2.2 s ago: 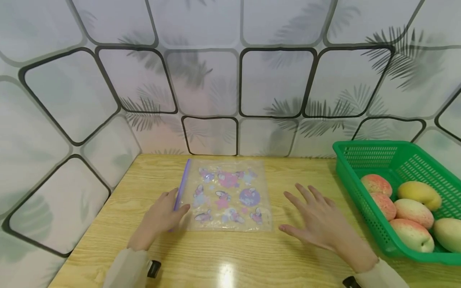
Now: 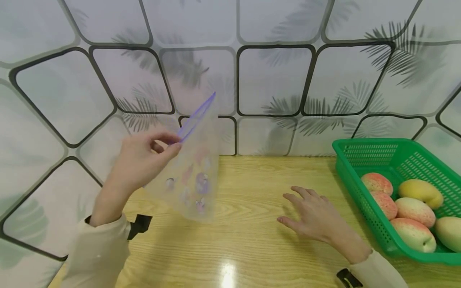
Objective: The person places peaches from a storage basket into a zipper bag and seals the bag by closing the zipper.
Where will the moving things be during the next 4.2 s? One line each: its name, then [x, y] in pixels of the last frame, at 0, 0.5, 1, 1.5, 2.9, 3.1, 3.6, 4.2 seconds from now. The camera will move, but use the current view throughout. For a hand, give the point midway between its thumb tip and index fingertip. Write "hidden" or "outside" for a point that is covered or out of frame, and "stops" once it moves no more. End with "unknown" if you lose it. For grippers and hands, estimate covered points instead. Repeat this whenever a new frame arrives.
clear cartoon-print zipper bag with purple zip: [191, 164] [238, 182] [234, 206] [232, 206] [243, 192] [237, 194] [236, 198] [231, 199]
left hand: [184, 146] [268, 187] [274, 207] [268, 203] [241, 176] [242, 176] [243, 178] [244, 180]
right hand: [280, 206] [288, 200] [281, 189] [276, 193] [279, 190] [273, 188] [273, 200] [273, 200]

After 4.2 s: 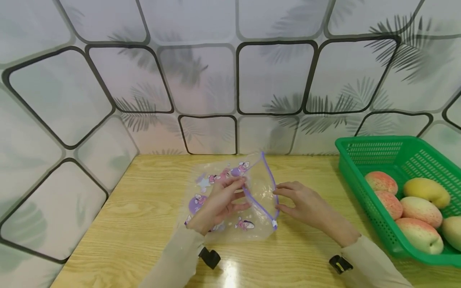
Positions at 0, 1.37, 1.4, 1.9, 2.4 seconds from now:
clear cartoon-print zipper bag with purple zip: [232, 199] [225, 201] [224, 201] [220, 202] [221, 202]
right hand: [275, 200] [314, 183] [316, 183] [342, 174] [366, 165]

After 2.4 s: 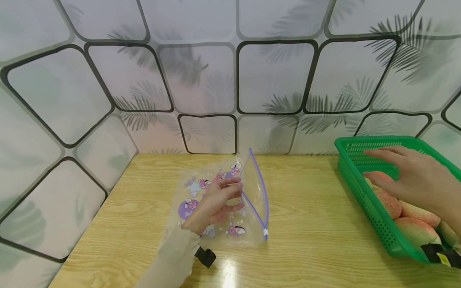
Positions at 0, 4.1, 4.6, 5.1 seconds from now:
yellow peach: hidden hidden [421, 157] [410, 153]

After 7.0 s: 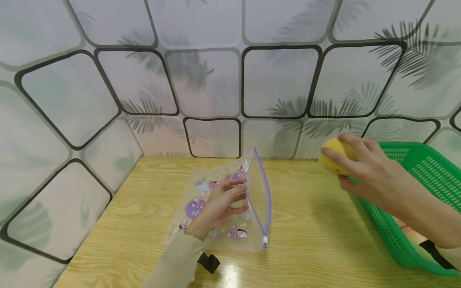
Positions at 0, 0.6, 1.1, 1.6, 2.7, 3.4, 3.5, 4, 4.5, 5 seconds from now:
clear cartoon-print zipper bag with purple zip: [223, 203] [223, 203] [225, 203] [226, 204] [231, 206] [235, 200] [235, 197] [231, 185] [226, 180] [240, 200]
yellow peach: [337, 156] [319, 162] [299, 169] [282, 177] [274, 204] [267, 198] [253, 197] hidden hidden hidden
left hand: [246, 184] [246, 183] [248, 183] [249, 183] [248, 181] [240, 177] [238, 175] [229, 160] [230, 144] [253, 183]
right hand: [328, 164] [314, 171] [295, 178] [278, 183] [269, 205] [268, 196] [267, 194] [260, 184] [252, 180] [274, 205]

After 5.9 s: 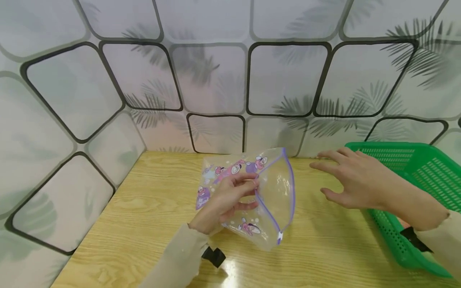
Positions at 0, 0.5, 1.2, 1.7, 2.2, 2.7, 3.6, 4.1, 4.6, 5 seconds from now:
pink and cream peach: [391, 189] [391, 189] [391, 189] [391, 189] [390, 188] [390, 185] [389, 182] [398, 174] [408, 165] [417, 157]
right hand: [315, 178] [344, 169] [371, 166] [379, 178] [383, 188] [391, 188] [386, 184] unknown

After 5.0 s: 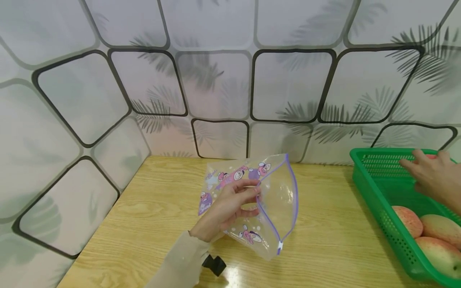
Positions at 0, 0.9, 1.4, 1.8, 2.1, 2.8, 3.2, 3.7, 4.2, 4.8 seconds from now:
pink and cream peach: [426, 166] [410, 161] [394, 161] [383, 162] [373, 161] [338, 174] [316, 179] [298, 177] [289, 187] [287, 196]
left hand: [260, 186] [260, 184] [260, 184] [260, 184] [260, 184] [261, 184] [263, 183] [262, 183] [261, 182] [251, 174]
right hand: [414, 174] [406, 167] [387, 167] [379, 167] [363, 168] [323, 177] [303, 183] [288, 182] [279, 192] [278, 201]

